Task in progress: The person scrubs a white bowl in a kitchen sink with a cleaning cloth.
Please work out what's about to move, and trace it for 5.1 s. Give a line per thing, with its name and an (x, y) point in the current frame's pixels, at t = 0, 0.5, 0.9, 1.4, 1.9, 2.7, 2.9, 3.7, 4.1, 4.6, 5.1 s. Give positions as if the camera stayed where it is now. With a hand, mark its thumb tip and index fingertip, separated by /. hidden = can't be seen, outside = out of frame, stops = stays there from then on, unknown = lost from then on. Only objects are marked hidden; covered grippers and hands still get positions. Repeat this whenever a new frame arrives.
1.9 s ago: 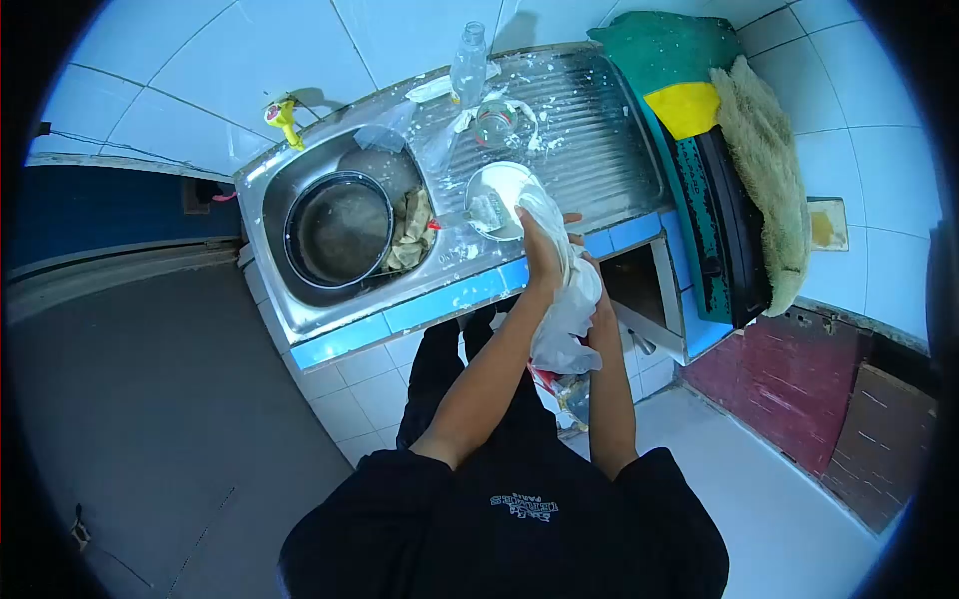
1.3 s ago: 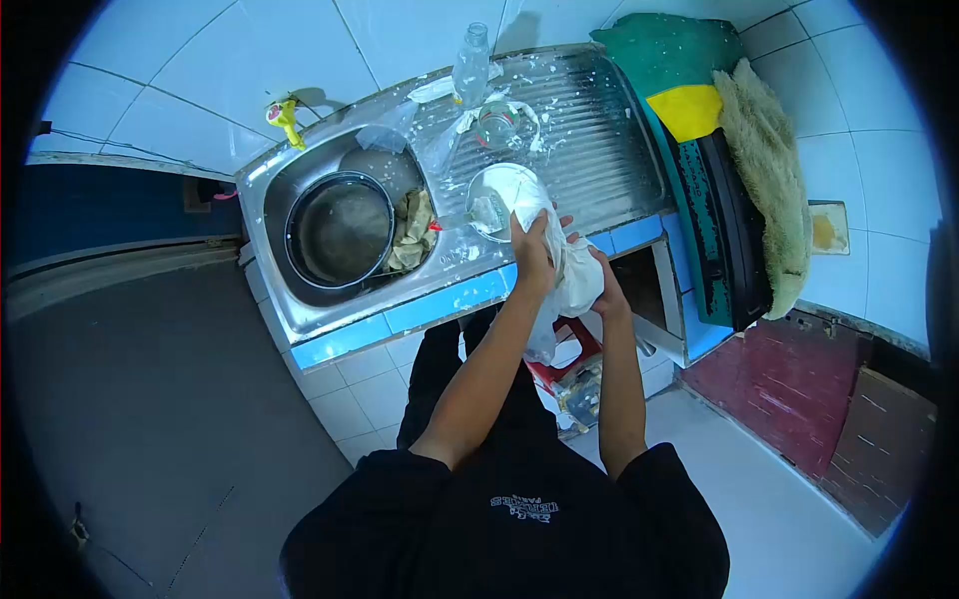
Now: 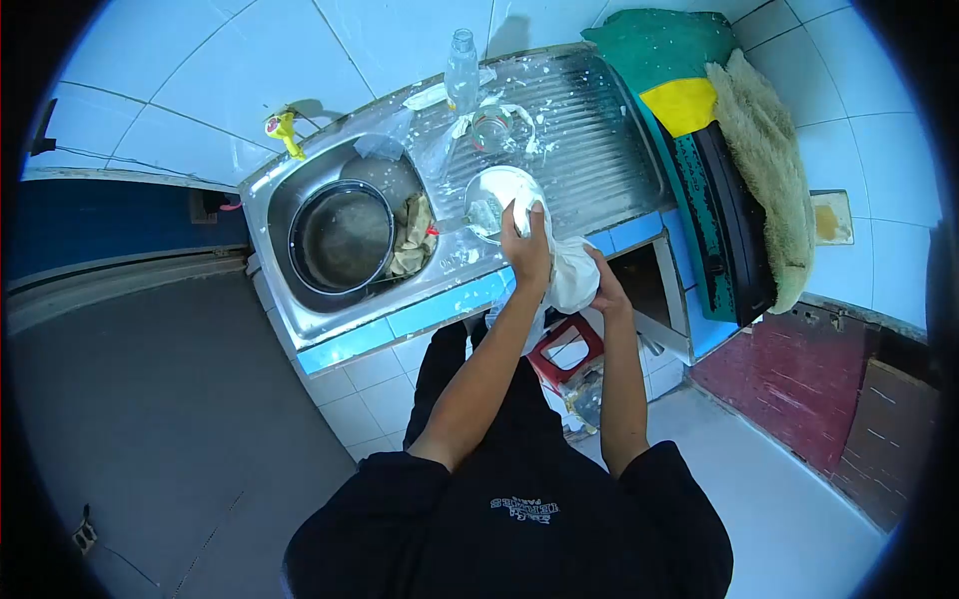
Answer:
white plastic bag of powder: (568, 271) (566, 270) (564, 270) (566, 272) (595, 291) (629, 126) (597, 94) (562, 72) (556, 73) (556, 74) (554, 88)
left hand: (536, 206)/(520, 198) (538, 206)/(519, 197) (529, 207)/(521, 198) (542, 219)/(539, 217) (608, 265)/(608, 257) (676, 68)/(671, 68) (617, 32)/(613, 32) (537, 19)/(532, 19) (545, 48)/(541, 45) (545, 89)/(554, 84) (494, 123)/(495, 112)
right hand: (585, 246)/(564, 245) (584, 244)/(561, 242) (583, 245)/(561, 243) (584, 246)/(562, 243) (604, 261)/(581, 251) (646, 122)/(630, 118) (628, 109)/(617, 108) (520, 69)/(532, 49) (542, 87)/(548, 75) (569, 100)/(571, 93) (510, 147)/(510, 148)

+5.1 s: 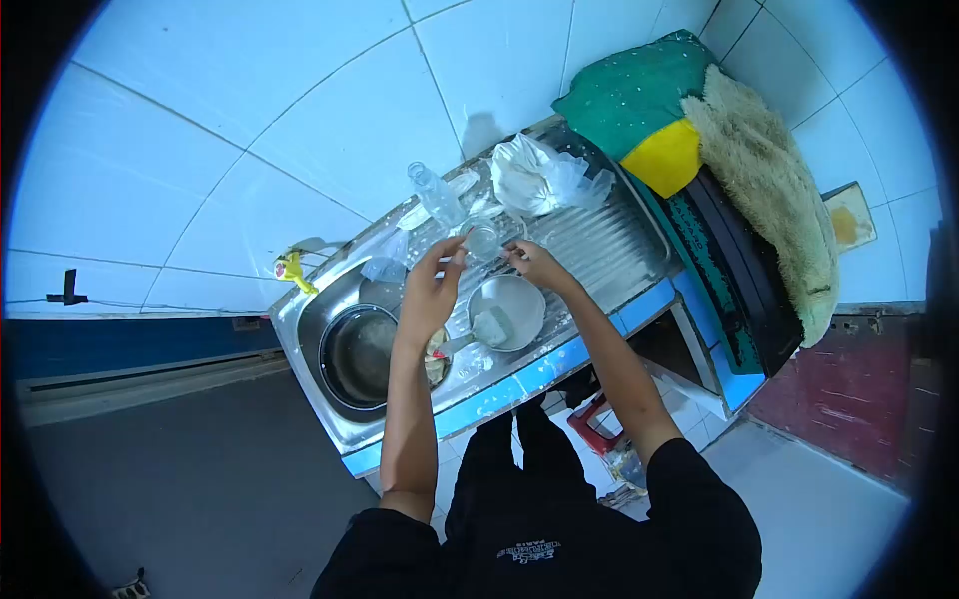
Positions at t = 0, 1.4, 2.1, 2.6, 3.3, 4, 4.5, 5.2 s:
clear glass mug with red print: (482, 241) (519, 270) (517, 273) (518, 272) (503, 262) (464, 246) (474, 242) (474, 242)
left hand: (463, 256)/(464, 240) (439, 353)/(430, 342) (435, 363)/(427, 352) (435, 363)/(427, 351) (422, 357)/(426, 347) (457, 342)/(455, 333) (463, 325)/(461, 321) (465, 342)/(462, 334)
right hand: (502, 253)/(503, 251) (547, 288)/(544, 280) (549, 293)/(545, 284) (549, 292)/(546, 283) (531, 270)/(528, 266) (481, 255)/(479, 257) (510, 267)/(515, 250) (543, 316)/(544, 320)

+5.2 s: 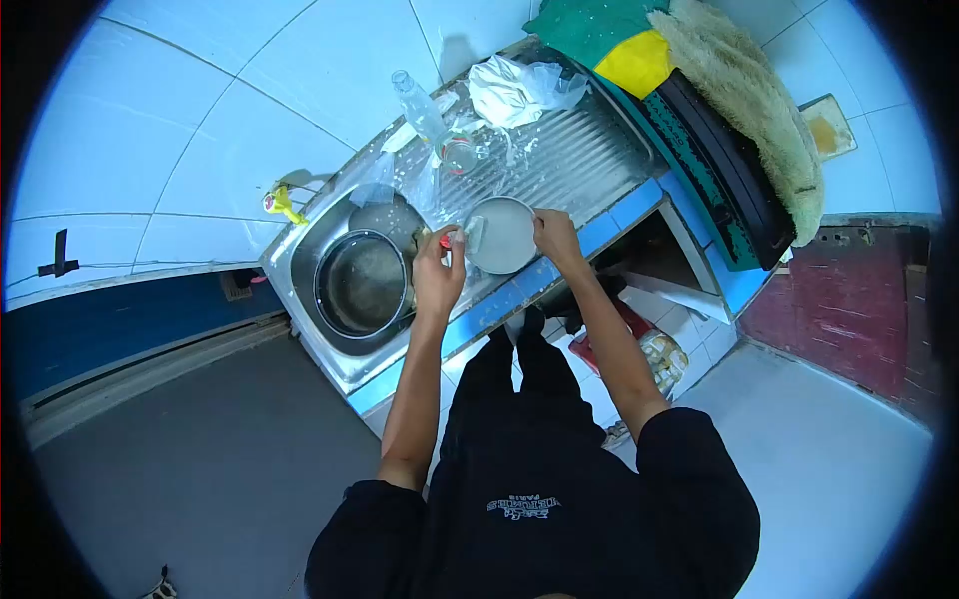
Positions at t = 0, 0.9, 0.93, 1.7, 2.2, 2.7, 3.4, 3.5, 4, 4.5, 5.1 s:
white bowl: (501, 235) (517, 296) stops
small paint roller with red handle: (462, 238) (496, 290) (498, 290) (540, 308) (513, 322) (510, 284) (513, 290) (507, 285) (512, 294) (499, 288) (509, 308)
left hand: (461, 235)/(456, 231) (500, 296)/(496, 285) (501, 296)/(497, 284) (536, 316)/(540, 305) (516, 327)/(518, 318) (512, 284)/(509, 276) (518, 286)/(513, 282) (511, 285)/(508, 279) (524, 302)/(518, 300) (498, 283)/(493, 281) (514, 300)/(503, 300)
right hand: (535, 216)/(536, 221) (551, 283)/(552, 276) (551, 284)/(553, 275) (547, 307)/(550, 291) stops

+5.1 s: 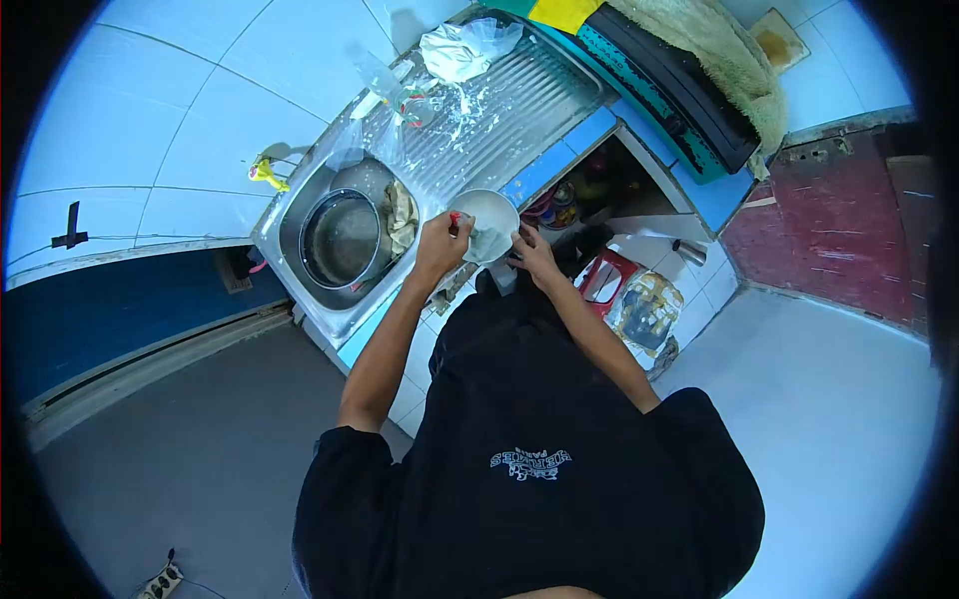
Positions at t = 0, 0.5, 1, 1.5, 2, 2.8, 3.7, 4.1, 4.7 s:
small paint roller with red handle: (469, 231) (458, 216) (487, 232) (461, 207) (466, 229) (481, 227) (453, 206) (472, 219) (457, 226)
left hand: (471, 221)/(463, 224) (464, 217)/(460, 211) (489, 230)/(487, 226) (466, 207)/(464, 203) (469, 222)/(465, 220) (486, 223)/(482, 221) (452, 201)/(448, 204) (469, 231)/(473, 219) (459, 233)/(459, 224)

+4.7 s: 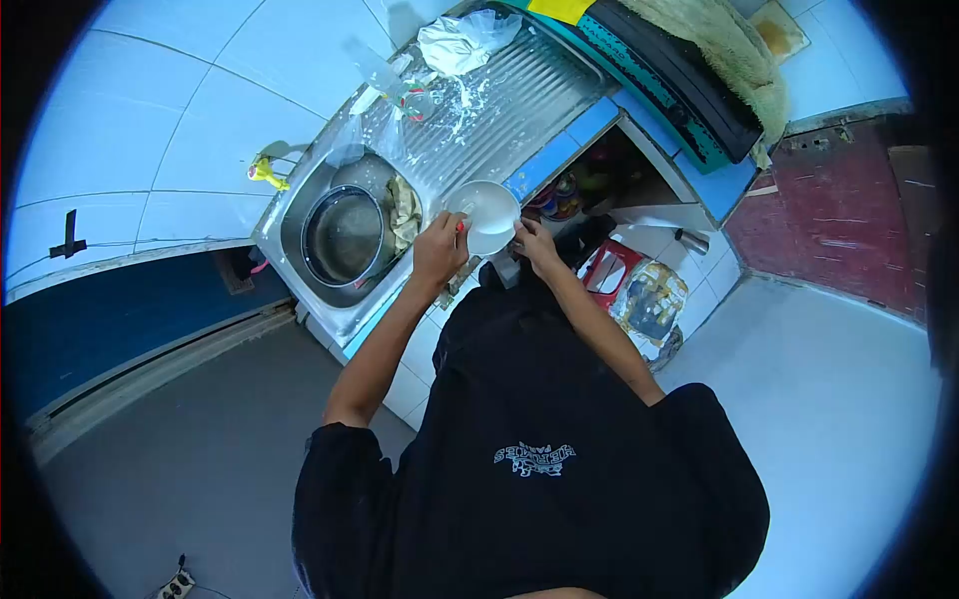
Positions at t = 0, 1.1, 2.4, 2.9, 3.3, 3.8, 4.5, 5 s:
small paint roller with red handle: (463, 220) (449, 208) (466, 223) (476, 207) (465, 201) (453, 212) (474, 202) (471, 227)
left hand: (465, 227)/(465, 218) (448, 202)/(445, 206) (467, 221)/(467, 215) (478, 197)/(473, 202) (461, 193)/(462, 200) (453, 214)/(449, 209) (470, 224)/(477, 210) (471, 234)/(473, 224)

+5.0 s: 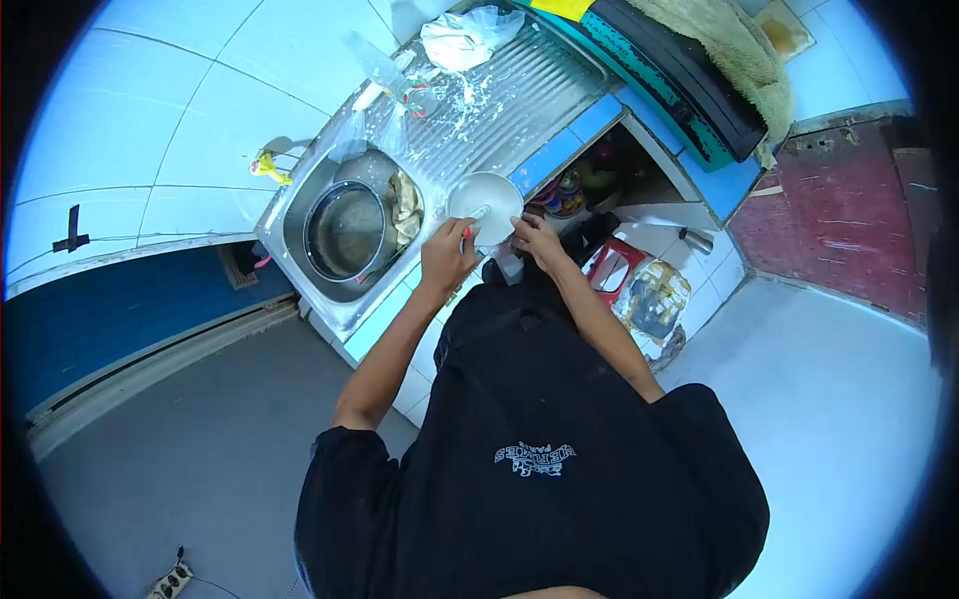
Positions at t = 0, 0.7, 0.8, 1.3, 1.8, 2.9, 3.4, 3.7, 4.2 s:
small paint roller with red handle: (472, 223) (468, 199) (467, 207) (477, 196) (487, 214) (474, 214) (479, 197) (473, 190) (457, 201)
left hand: (471, 230)/(473, 220) (468, 210)/(471, 198) (467, 215)/(468, 205) (481, 204)/(479, 193) (487, 219)/(490, 210) (485, 206)/(486, 206) (495, 190)/(486, 187) (475, 180)/(470, 180) (463, 202)/(461, 195)

